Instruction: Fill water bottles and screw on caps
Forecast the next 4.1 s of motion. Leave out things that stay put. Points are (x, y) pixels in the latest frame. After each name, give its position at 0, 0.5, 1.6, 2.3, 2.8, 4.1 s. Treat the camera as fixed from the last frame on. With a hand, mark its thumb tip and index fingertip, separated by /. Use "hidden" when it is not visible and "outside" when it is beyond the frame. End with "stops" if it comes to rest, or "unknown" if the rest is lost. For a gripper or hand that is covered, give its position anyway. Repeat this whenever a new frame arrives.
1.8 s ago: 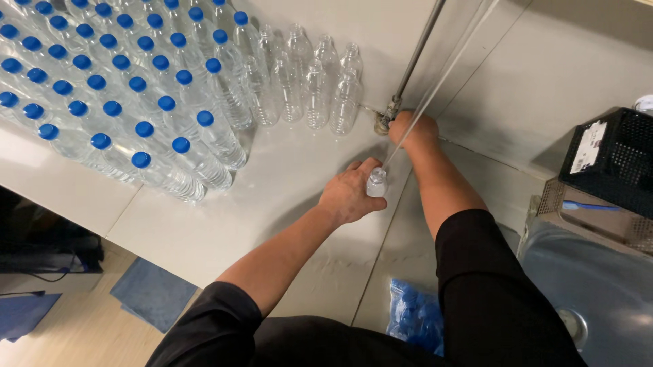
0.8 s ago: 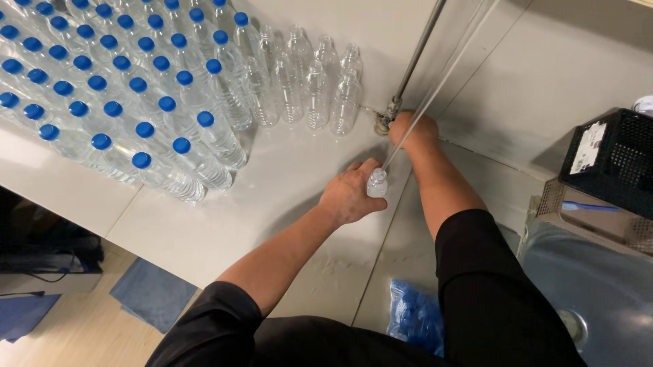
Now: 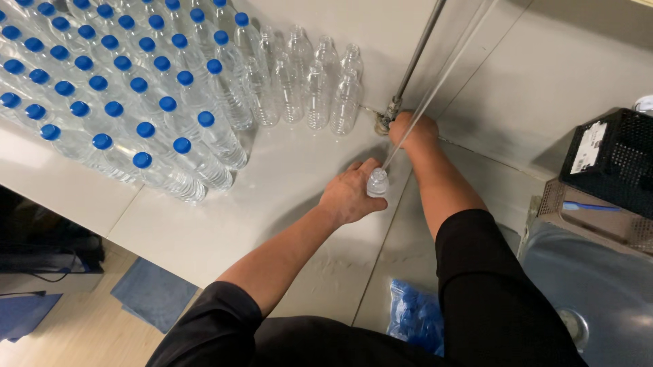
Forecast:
clear plastic bottle: (377, 183) (376, 182) (374, 182) (373, 183) (352, 188) (364, 204)
left hand: (387, 204)/(379, 173) (390, 206)/(378, 173) (388, 203)/(378, 171) (383, 205)/(383, 168) (348, 256)/(344, 231) (377, 229)/(350, 199)
right hand: (391, 119)/(402, 131) (393, 138)/(400, 138) (399, 129)/(398, 139) (444, 202)/(445, 192) (437, 315)/(456, 305) (392, 219)/(390, 195)

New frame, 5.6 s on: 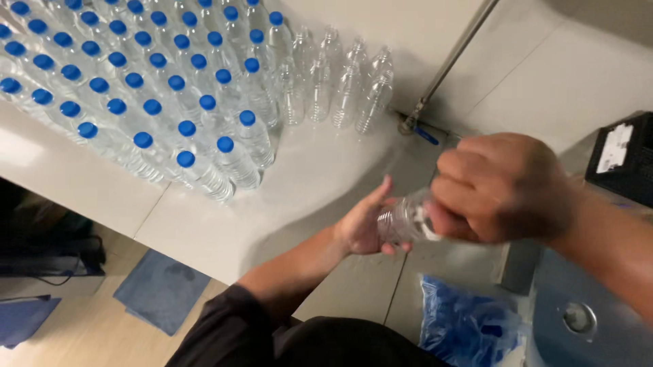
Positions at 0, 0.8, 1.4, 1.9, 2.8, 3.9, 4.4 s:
clear plastic bottle: (406, 220) (351, 198) (170, 190) (190, 180) stops
clear plastic bottle: (374, 103) (374, 103) (374, 103) (374, 103) (391, 182) (400, 188) (399, 187)
blue bottle cap: hidden hidden (145, 180) (157, 164) stops
left hand: (389, 179)/(427, 212) (343, 214)/(326, 195) (200, 194)/(152, 191) (220, 234)/(187, 228) (411, 200)/(409, 161) (421, 202)/(416, 166) (419, 202)/(415, 167)
right hand: (429, 202)/(459, 196) (384, 161)/(394, 176) (340, 170)/(357, 174) (376, 115)/(405, 83) (421, 127)/(420, 133) (421, 120)/(424, 129) (422, 120)/(424, 128)

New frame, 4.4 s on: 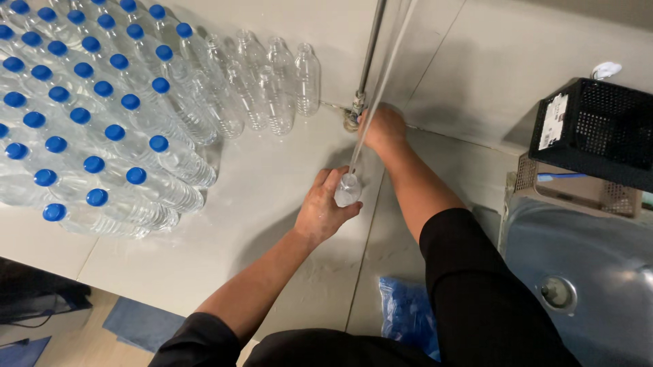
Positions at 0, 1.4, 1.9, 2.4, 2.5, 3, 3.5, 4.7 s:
right hand: (360, 117)/(366, 125) (359, 117)/(368, 125) (359, 116)/(367, 125) (359, 118)/(367, 125) (360, 118)/(367, 125) (359, 119)/(368, 124) (358, 120)/(367, 126) (366, 134)/(369, 135)

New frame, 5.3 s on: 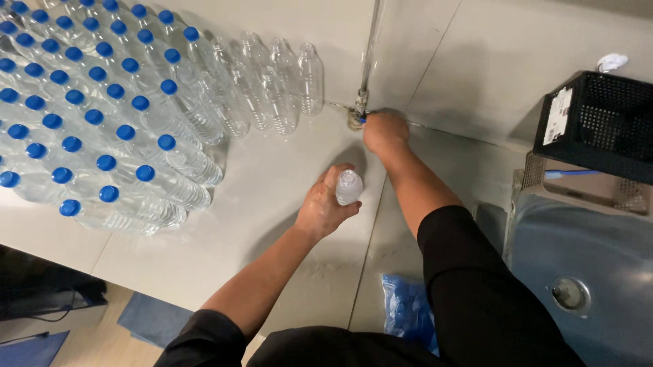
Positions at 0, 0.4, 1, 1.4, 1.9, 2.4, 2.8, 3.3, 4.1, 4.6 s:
clear plastic bottle: (348, 188) (349, 187) (348, 187) (350, 189) (349, 196) (343, 201) (343, 201) (343, 201) (353, 192) (337, 185)
blue bottle cap: hidden hidden hidden hidden hidden hidden (390, 287) (363, 187) (357, 181) (348, 179)
blue valve lever handle: (364, 118) (365, 119) (366, 120) (373, 125) (373, 131) stops
left hand: (360, 207)/(352, 168) (359, 207)/(351, 167) (359, 207)/(352, 167) (361, 204)/(352, 165) (358, 214)/(355, 171) (325, 230)/(310, 184) (364, 291)/(373, 282) (348, 228)/(321, 176) (370, 206)/(360, 176) (359, 209)/(352, 161)
right hand: (365, 123)/(372, 129) (369, 124)/(373, 131) (366, 125)/(373, 129) (370, 145)/(381, 119) (453, 332)/(461, 327) (450, 323)/(456, 310) (394, 301)/(392, 284) (359, 204)/(353, 184) (349, 197)/(364, 179) (334, 178)/(354, 171)

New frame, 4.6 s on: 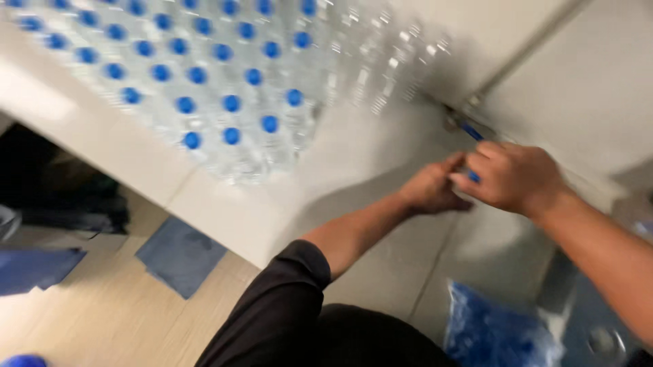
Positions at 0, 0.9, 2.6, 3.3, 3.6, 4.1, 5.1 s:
clear plastic bottle: (461, 180) (470, 184) hidden (189, 170) stops
clear plastic bottle: (393, 80) (393, 80) (393, 80) (393, 80) (402, 81) (447, 179) (444, 184)
blue bottle cap: (472, 176) hidden hidden (156, 149) stops
blue bottle cap: hidden hidden hidden (544, 357) (605, 335) hidden hidden
left hand: (466, 209)/(469, 160) (447, 214)/(425, 175) (282, 166)/(270, 158) (425, 93)/(391, 55) (418, 93)/(402, 75) (464, 196)/(461, 165) (463, 200)/(454, 172)
right hand: (457, 173)/(481, 170) (511, 136)/(507, 153) (507, 335)/(519, 329) (543, 358)/(544, 349) (590, 336)/(585, 314) (465, 135)/(470, 148) (478, 130)/(477, 131)

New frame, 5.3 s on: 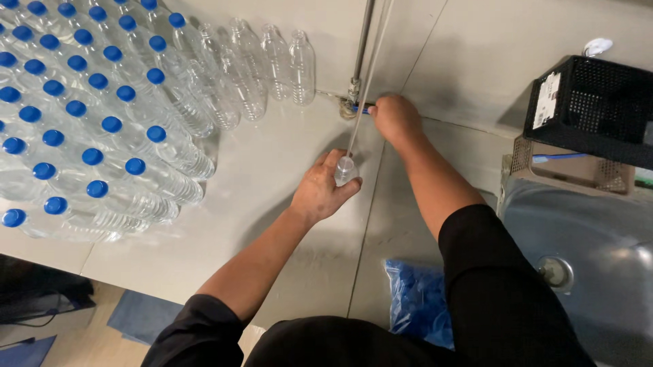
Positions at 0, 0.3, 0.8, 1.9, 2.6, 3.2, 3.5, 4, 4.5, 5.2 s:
left hand: (359, 183)/(347, 157) (359, 183)/(348, 157) (360, 186)/(348, 159) (360, 190)/(348, 160) (357, 195)/(346, 160) (353, 198)/(346, 160) stops
right hand: (372, 108)/(377, 112) (371, 106)/(378, 111) (371, 105)/(377, 106) (380, 131)/(375, 98) (381, 135)/(371, 104) (381, 138)/(372, 105) (381, 136)/(373, 107) stops

